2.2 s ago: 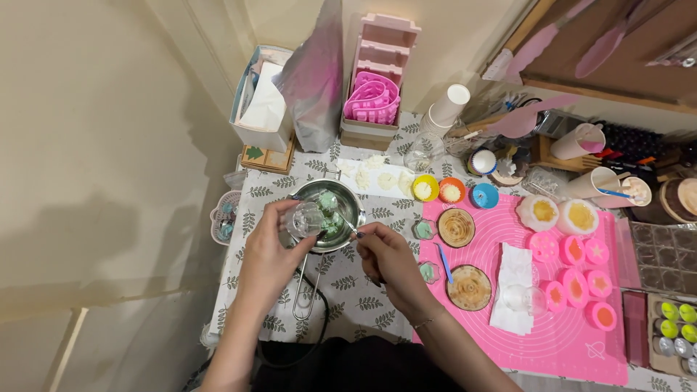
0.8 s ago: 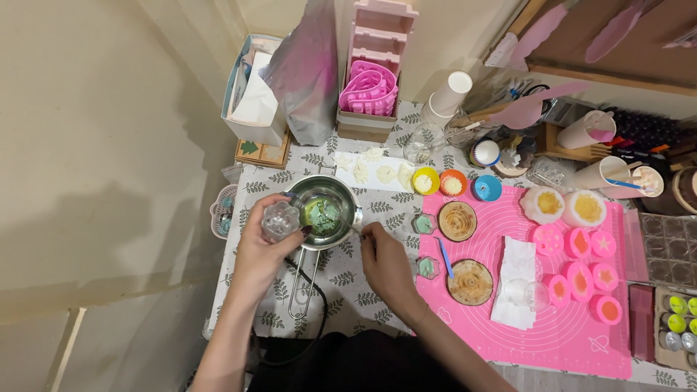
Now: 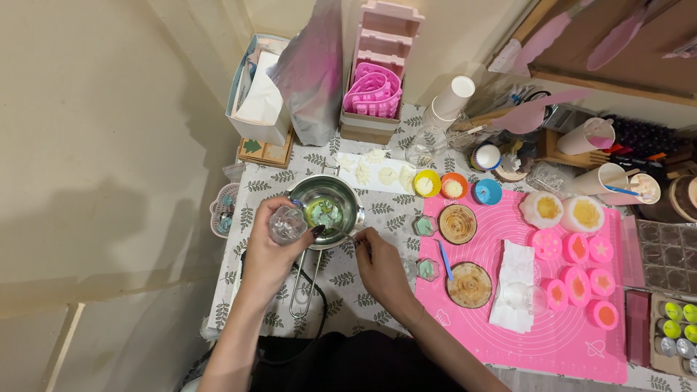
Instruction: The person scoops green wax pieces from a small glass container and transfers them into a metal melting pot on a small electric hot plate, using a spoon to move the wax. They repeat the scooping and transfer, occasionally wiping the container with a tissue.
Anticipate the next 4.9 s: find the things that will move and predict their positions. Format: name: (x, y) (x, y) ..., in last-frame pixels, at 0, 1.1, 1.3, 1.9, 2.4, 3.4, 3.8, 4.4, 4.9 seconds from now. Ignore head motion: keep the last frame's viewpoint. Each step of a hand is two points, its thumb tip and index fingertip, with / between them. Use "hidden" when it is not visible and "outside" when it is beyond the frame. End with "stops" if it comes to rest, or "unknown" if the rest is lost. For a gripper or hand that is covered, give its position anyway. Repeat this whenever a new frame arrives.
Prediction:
small clear glass, empty: (286, 224) (362, 256) (401, 251) (397, 236) hidden hidden hidden hidden hidden
small glass with green wax: (424, 225) (424, 225) (424, 225) (424, 225) (427, 223) (407, 263) (388, 257) (382, 247) (386, 248)
metal spoon: (351, 236) (419, 221) (469, 244) (489, 257) (504, 265) (433, 263) (425, 256) (412, 246) (418, 246)
left hand: (314, 235)/(295, 205) (376, 276)/(364, 235) (405, 266)/(402, 232) (412, 245)/(386, 212) (420, 234)/(428, 211) (418, 271)/(406, 245) (399, 266)/(386, 239) (400, 253)/(380, 232) (404, 254)/(387, 234)
right hand: (359, 244)/(357, 242) (432, 240)/(425, 236) (474, 261)/(470, 256) (502, 275)/(496, 272) (512, 290)/(504, 277) (445, 271)/(452, 272) (415, 268)/(419, 266) (430, 256)/(413, 231) (453, 262)/(432, 236)

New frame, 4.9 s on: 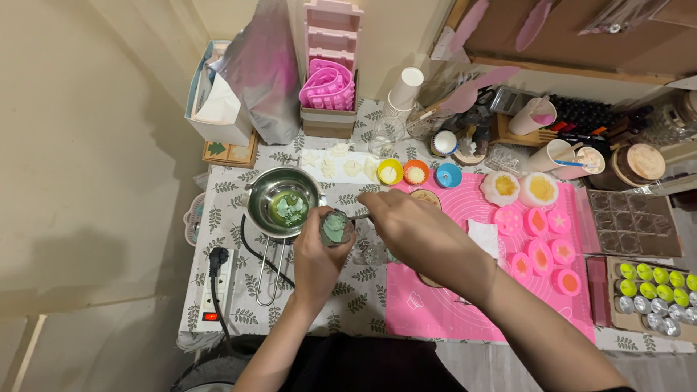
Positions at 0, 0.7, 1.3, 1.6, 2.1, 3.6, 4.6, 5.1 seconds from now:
metal spoon: (357, 217) (353, 210) (347, 210) (344, 210) (354, 217) (356, 226) (352, 215) (339, 193)
left hand: (354, 232)/(335, 213) (354, 233)/(333, 207) (352, 229)/(330, 204) (345, 227)/(324, 207) (350, 226)/(325, 211) (353, 257)/(345, 228) (350, 241)/(334, 210) (349, 226)/(326, 205)
right hand: (391, 229)/(369, 206) (361, 216)/(363, 209) (364, 220)/(360, 199) (369, 212)/(354, 204) (371, 216)/(378, 214) (371, 224)/(366, 233) (367, 207)/(359, 205) (353, 163)/(344, 175)

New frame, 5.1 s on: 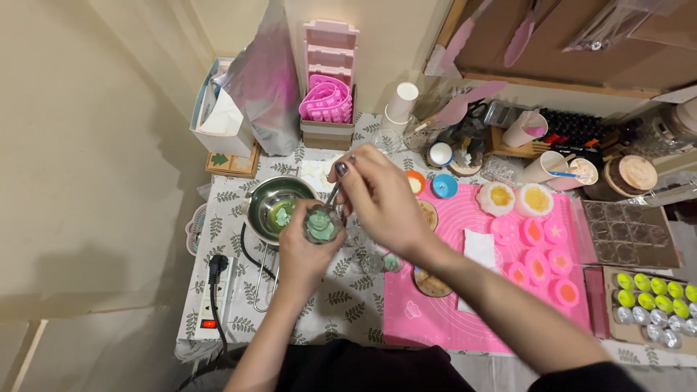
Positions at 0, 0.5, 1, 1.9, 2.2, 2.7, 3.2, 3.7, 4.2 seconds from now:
small glass with green wax: (320, 224) (322, 228) (322, 230) (274, 214) (268, 211) (265, 207) (270, 210) (279, 212) (267, 200)
metal spoon: (332, 196) (341, 224) (341, 227) (292, 191) (295, 190) (270, 194) (272, 194) stops
left hand: (343, 230)/(322, 209) (351, 230)/(324, 213) (355, 232)/(326, 219) (291, 222)/(274, 208) (285, 220)/(269, 207) (286, 211)/(262, 201) (272, 223)/(258, 199) (283, 225)/(272, 200) (281, 208)/(259, 193)
right hand: (345, 169)/(337, 180) (365, 215)/(354, 211) (360, 226)/(351, 221) (312, 167)/(298, 178) (317, 168)/(303, 178) (281, 183)/(273, 191) (310, 206)/(301, 199) (296, 201)/(296, 198) (289, 193)/(284, 188)

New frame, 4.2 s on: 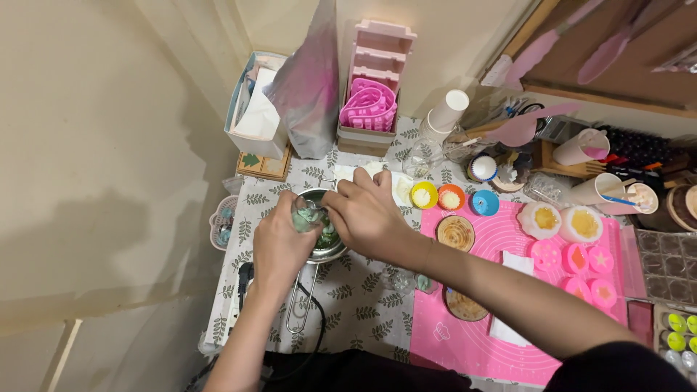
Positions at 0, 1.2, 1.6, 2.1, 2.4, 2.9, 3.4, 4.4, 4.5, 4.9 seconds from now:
small glass with green wax: (306, 215) (406, 245) (424, 255) (429, 265) (435, 265) (439, 280) (395, 270) (355, 250) (355, 249) (325, 230)
metal spoon: (320, 212) (436, 239) (453, 244) (457, 252) (465, 253) (509, 283) (457, 283) (379, 282) (378, 283) (345, 250)
white tissue: (514, 294) (514, 294) (514, 294) (514, 294) (531, 296) (603, 307) (459, 301) (400, 293) (397, 291) (357, 254)
small clear plastic cup: hidden (527, 296) (521, 286) (483, 256) (477, 256) stops
left hand: (319, 223)/(298, 206) (425, 253)/(410, 233) (446, 261)/(428, 245) (452, 269)/(433, 254) (457, 272)/(440, 255) (457, 291)/(439, 265) (408, 283)/(396, 256) (370, 266)/(355, 237) (371, 262)/(353, 235) (342, 236)/(324, 216)
right hand: (333, 212)/(327, 206) (499, 301)/(531, 284) (498, 298)/(518, 279) (489, 260)/(517, 242) (515, 287)/(518, 282) (540, 294)/(545, 279) (448, 302)/(442, 294) (395, 304)/(387, 271) (389, 303)/(385, 268) (344, 269)/(352, 251)

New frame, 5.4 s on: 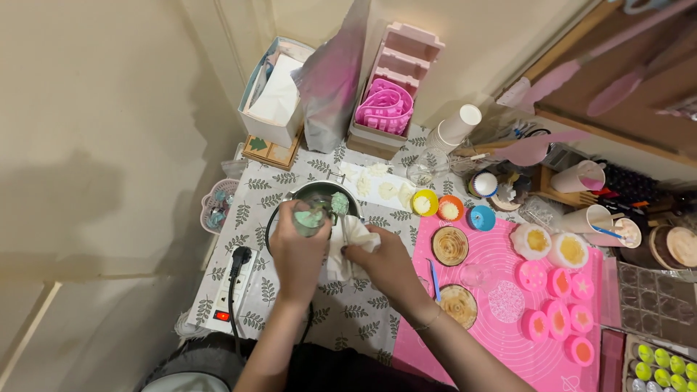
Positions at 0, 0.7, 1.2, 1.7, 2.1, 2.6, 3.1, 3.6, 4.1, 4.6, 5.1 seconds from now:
small glass with green wax: (308, 218) (282, 238) (281, 236) (279, 231) (287, 226) (314, 222) (319, 217) (317, 220) (314, 221) (313, 211) (315, 221)
metal spoon: (343, 229) (339, 236) (335, 239) (332, 236) (341, 227) (328, 222) hidden hidden hidden hidden hidden
white tissue: (348, 246) (336, 264) (336, 264) (335, 258) (344, 241) (298, 247) (334, 230) (353, 221) (356, 219) (348, 201) (349, 220)
left hand: (328, 216)/(307, 207) (304, 236)/(283, 225) (302, 235)/(282, 223) (299, 231)/(280, 220) (307, 232)/(289, 211) (325, 233)/(313, 203) (334, 227)/(322, 206) (332, 236)/(320, 212) (325, 240)/(324, 213) (324, 228)/(310, 207) (326, 241)/(321, 215)
right hand: (346, 249)/(347, 242) (352, 250)/(344, 255) (340, 262)/(332, 257) (344, 256)/(330, 247) (354, 248)/(348, 239) (353, 242)/(349, 231) (368, 229)/(356, 220) (350, 222)/(344, 217) (348, 218)/(341, 216) (343, 221)/(329, 205) (345, 220)/(326, 215)

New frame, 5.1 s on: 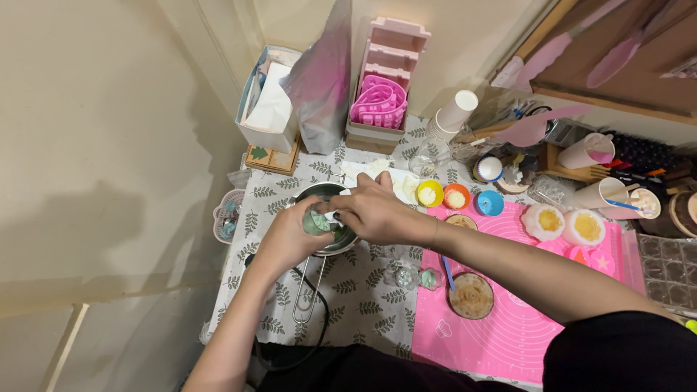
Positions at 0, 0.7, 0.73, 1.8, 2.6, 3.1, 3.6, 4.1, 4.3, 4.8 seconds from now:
small glass with green wax: (317, 220) (311, 220) (313, 220) (313, 216) (303, 216) (292, 218) (296, 215) (304, 213) (302, 208) (300, 199)
metal spoon: hidden hidden hidden (332, 215) (341, 208) (348, 213) (332, 216) (318, 209) (320, 205) (318, 201)
white tissue: (337, 213) (337, 214) (337, 216) (350, 217) (356, 214) (366, 215) (352, 221) (326, 221) (328, 218) (331, 205)
left hand: (330, 239)/(323, 213) (322, 235)/(312, 217) (323, 236)/(312, 215) (329, 232)/(324, 214) (306, 228)/(298, 204) (304, 233)/(294, 197) (311, 225)/(291, 199) (315, 225)/(295, 201) (315, 217)/(296, 196) (316, 207)/(302, 191)
right hand: (346, 216)/(327, 213) (346, 218)/(352, 215) (347, 220)/(353, 216) (350, 214)/(348, 223) (358, 211)/(355, 216) (361, 228)/(367, 227) (357, 218)/(355, 221) (333, 218)/(338, 225) (332, 215)/(332, 215) (332, 203)/(332, 201)

